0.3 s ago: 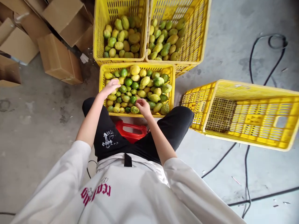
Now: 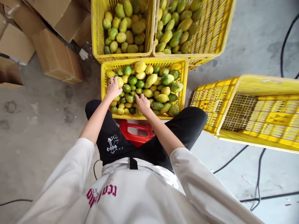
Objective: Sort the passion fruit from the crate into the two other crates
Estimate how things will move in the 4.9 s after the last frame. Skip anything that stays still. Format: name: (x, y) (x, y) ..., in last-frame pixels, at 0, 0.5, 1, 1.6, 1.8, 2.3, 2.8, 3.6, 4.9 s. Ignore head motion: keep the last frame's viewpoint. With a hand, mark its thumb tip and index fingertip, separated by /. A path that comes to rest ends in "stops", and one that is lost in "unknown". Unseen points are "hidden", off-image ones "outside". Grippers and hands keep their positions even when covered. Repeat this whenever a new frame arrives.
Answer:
yellow passion fruit: (119, 82) (119, 84) (127, 112) (128, 121) (124, 120) (119, 119) (128, 120) (132, 119) (129, 117)
green passion fruit: hidden hidden (146, 102) (157, 118) (159, 117) (158, 121) (158, 120) (159, 119) (160, 118)
left hand: (122, 91)/(119, 78) (126, 90)/(121, 79) (131, 114)/(126, 106) (126, 116)/(128, 114) (119, 114)/(124, 115) (114, 114)/(116, 115) (122, 116)/(128, 116) (126, 117)/(131, 115) (122, 114)/(129, 113)
right hand: (138, 105)/(135, 97) (133, 103)/(133, 100) (140, 102)/(143, 98) (158, 115)/(157, 113) (165, 111)/(159, 112) (159, 113)/(158, 114) (160, 112)/(157, 113) (160, 114)/(160, 112) (165, 114)/(165, 112)

